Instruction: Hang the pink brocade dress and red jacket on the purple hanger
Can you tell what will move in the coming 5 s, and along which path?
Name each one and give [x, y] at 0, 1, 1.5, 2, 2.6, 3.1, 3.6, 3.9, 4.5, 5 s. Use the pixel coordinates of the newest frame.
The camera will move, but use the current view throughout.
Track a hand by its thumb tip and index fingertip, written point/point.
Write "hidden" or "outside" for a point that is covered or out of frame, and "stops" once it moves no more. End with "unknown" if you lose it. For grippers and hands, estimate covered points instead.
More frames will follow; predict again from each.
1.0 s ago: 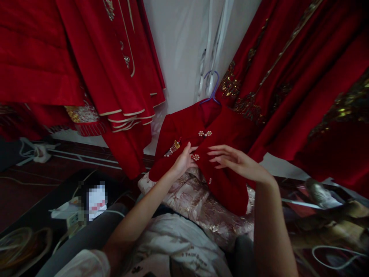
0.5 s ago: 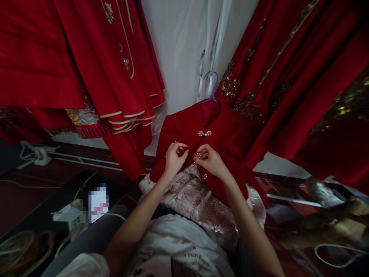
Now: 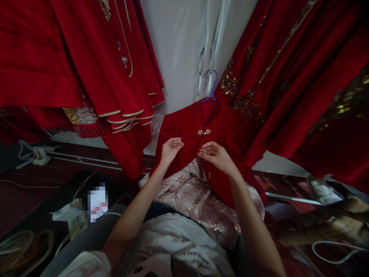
left hand: [184, 145]/[180, 140] [183, 143]/[182, 140] [179, 152]/[178, 148] [179, 157]/[176, 154] [185, 168]/[184, 164] [189, 168]/[187, 165] [187, 167]/[187, 165] [174, 157]/[175, 155] [189, 170]/[189, 168] [190, 169]/[188, 168]
right hand: [199, 155]/[204, 148] [188, 142]/[185, 139] [197, 149]/[195, 147] [196, 164]/[197, 159] [188, 167]/[189, 160] [190, 165]/[188, 159] [193, 164]/[188, 160] [204, 154]/[201, 152] [199, 170]/[196, 166] [199, 172]/[196, 168]

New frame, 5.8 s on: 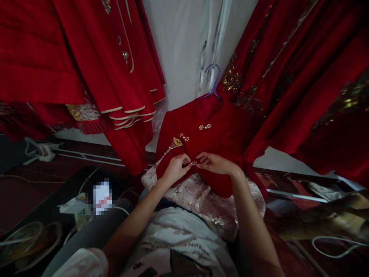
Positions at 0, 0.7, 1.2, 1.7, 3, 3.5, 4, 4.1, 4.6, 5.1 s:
red jacket with flower clasps: [205, 142] [205, 142] [206, 141] [208, 143] [205, 140] [212, 110] [212, 114] [211, 115] [173, 140] [173, 140]
pink brocade dress: [199, 198] [199, 198] [199, 198] [199, 198] [199, 198] [199, 198] [199, 198] [199, 198] [207, 178] [207, 177]
purple hanger: [213, 92] [213, 92] [213, 92] [213, 92] [213, 92] [213, 92] [213, 92] [213, 92] [214, 105] [210, 109]
left hand: [192, 165]/[191, 164] [186, 140]/[187, 139] [195, 134]/[198, 131] [210, 127]/[207, 126] [200, 128]/[198, 128] unknown
right hand: [197, 166]/[196, 160] [205, 164]/[202, 159] [206, 164]/[203, 159] [208, 164]/[205, 160] [205, 111]/[218, 111] [246, 105]/[251, 105] [258, 112]/[262, 119] [258, 112]/[260, 122] [261, 115]/[259, 117] [252, 120]/[252, 121]

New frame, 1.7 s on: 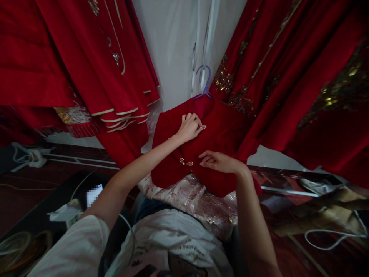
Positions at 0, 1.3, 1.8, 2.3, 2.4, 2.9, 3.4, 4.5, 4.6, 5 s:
red jacket with flower clasps: [201, 143] [198, 141] [203, 111] [204, 115] [204, 116] [166, 142] stops
pink brocade dress: [194, 199] [194, 199] [194, 199] [194, 199] [194, 199] [201, 178] [201, 178] [205, 184] stops
purple hanger: [205, 92] [205, 92] [205, 92] [205, 92] [205, 92] [203, 106] [202, 109] stops
left hand: [202, 128]/[200, 126] [193, 129]/[192, 129] unknown
right hand: [201, 164]/[198, 160] [197, 112]/[210, 111] [236, 105]/[242, 105] [248, 111]/[253, 118] [248, 111]/[251, 122] [251, 115]/[249, 117] [243, 119]/[243, 120] [260, 136]/[259, 136] [264, 135]/[261, 134] [265, 138]/[264, 139]

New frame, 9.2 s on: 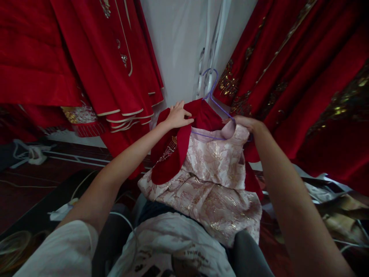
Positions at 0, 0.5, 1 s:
red jacket with flower clasps: [193, 123] [202, 119] [204, 123]

